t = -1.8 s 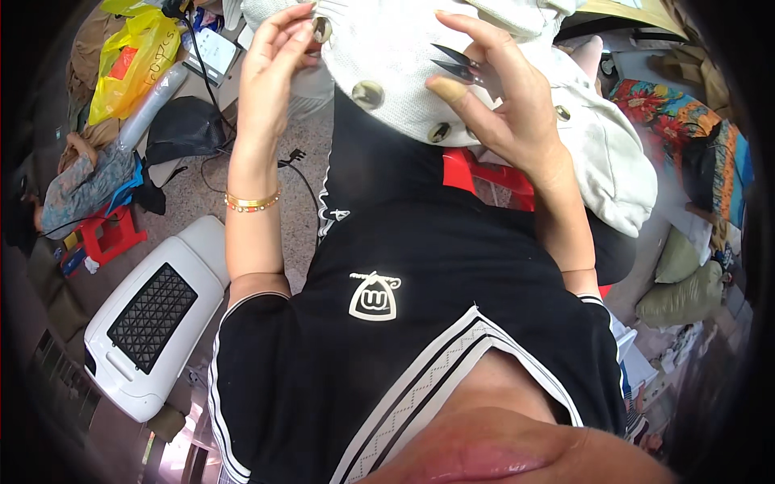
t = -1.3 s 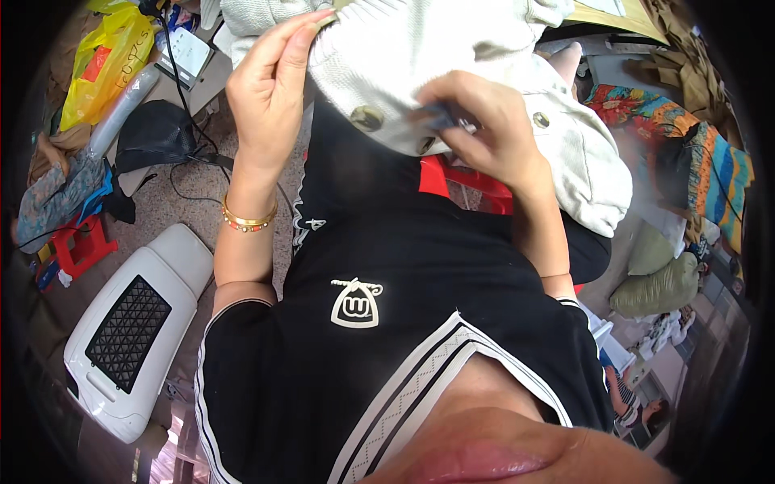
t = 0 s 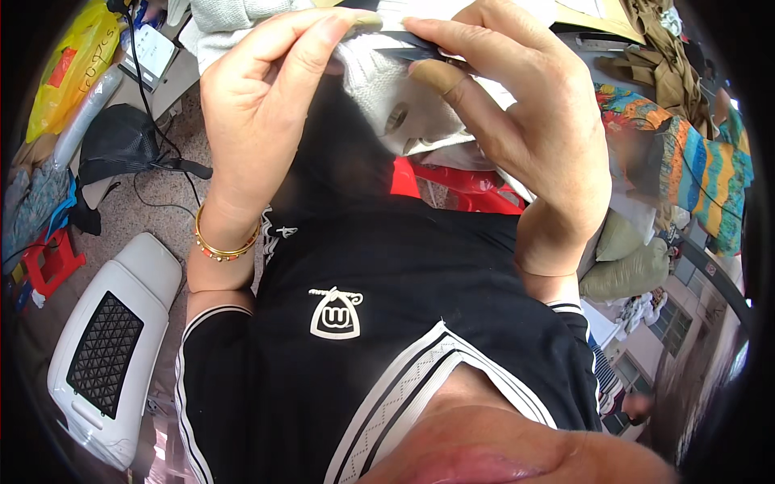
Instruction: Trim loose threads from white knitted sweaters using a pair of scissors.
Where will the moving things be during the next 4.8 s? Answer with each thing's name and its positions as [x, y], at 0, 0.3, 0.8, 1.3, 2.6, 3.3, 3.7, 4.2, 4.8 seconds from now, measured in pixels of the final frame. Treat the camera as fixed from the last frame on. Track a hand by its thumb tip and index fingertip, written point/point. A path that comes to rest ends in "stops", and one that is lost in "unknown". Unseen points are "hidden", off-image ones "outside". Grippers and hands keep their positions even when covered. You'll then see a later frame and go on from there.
white knitted sweater with buttons: [418, 103] [409, 98] [422, 99] [420, 98] [397, 114] [395, 107] [391, 110] [394, 109] [399, 109]
small black thread snips: [418, 50] [414, 42] [423, 37] [410, 34] [416, 82] [394, 71] stops
left hand: [327, 28]/[344, 16] [321, 28]/[336, 10] [318, 29]/[336, 8] [320, 32]/[332, 14] [325, 85]/[338, 50] [336, 84]/[350, 44] stops
right hand: [438, 70]/[428, 17] [428, 63]/[424, 12] [442, 57]/[435, 8] [431, 55]/[418, 8] [417, 105]/[417, 43] [410, 69]/[413, 35] [416, 92]/[404, 44] [430, 96]/[409, 47] [405, 80]/[399, 46]

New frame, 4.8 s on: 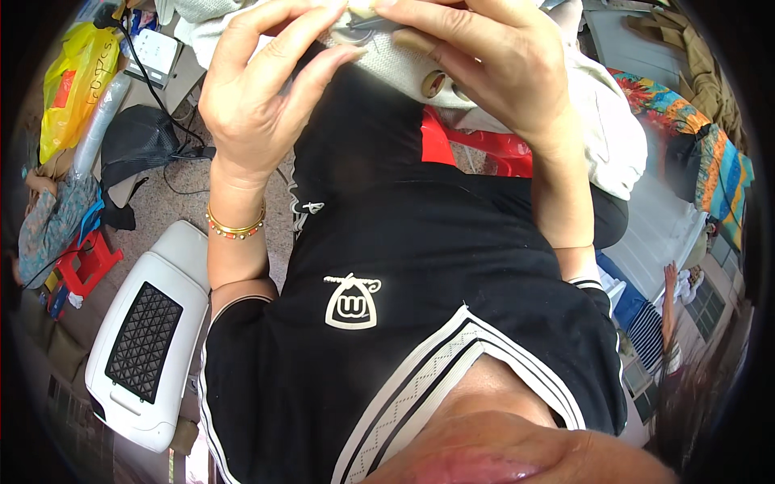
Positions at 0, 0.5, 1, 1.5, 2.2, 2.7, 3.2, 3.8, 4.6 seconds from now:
white knitted sweater with buttons: [409, 67] [403, 60] [403, 59] [406, 60] [407, 59] [400, 55] [385, 42] stops
small black thread snips: [387, 23] [409, 14] [391, 8] [386, 10] [380, 11] [386, 5] [459, 26] [508, 72] [528, 115]
left hand: [332, 47]/[334, 5] [314, 27]/[312, 5] [314, 26]/[311, 6] [320, 23]/[314, 6] [306, 25]/[312, 6] [313, 18]/[311, 3] [294, 14]/outside [263, 74]/[265, 52] [344, 99]/[346, 88]
right hand: [407, 33]/outside [425, 35]/outside [420, 26]/outside [412, 27]/outside [410, 29]/outside [405, 19]/outside [448, 57]/outside [496, 88]/[504, 41] [495, 103]/[508, 65]

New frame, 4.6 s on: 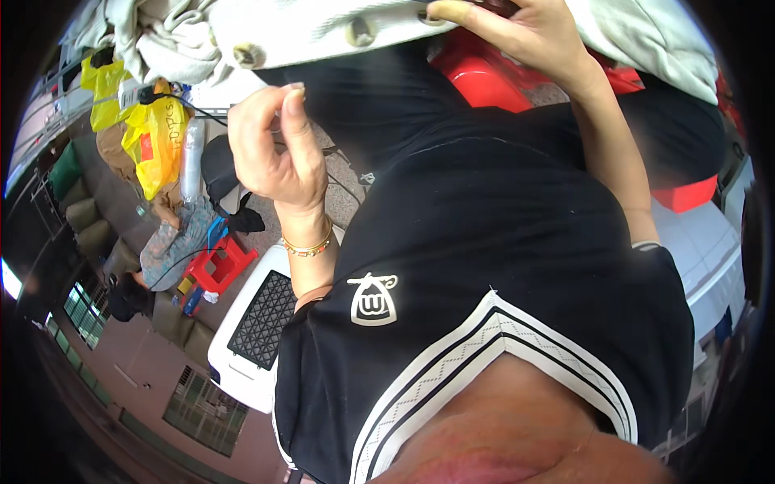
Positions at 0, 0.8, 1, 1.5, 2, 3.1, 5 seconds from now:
white knitted sweater with buttons: [375, 18] [370, 24] [374, 36] [386, 21] [384, 24] [382, 26] [368, 29]
small black thread snips: [487, 5] outside [288, 20] [286, 12] [272, 28] [265, 37] [336, 9]
left hand: [301, 85]/[293, 78] [235, 71]/[223, 63] [255, 73]/[225, 68] [299, 60]/[258, 52] [267, 66]/[259, 54] [271, 62]/[260, 52] [275, 49]/[271, 40]
right hand: [440, 13]/outside [312, 15]/outside [304, 25]/[252, 14] [301, 19]/[242, 6] [299, 25]/[242, 15] [293, 25]/[244, 28] [359, 16]/outside

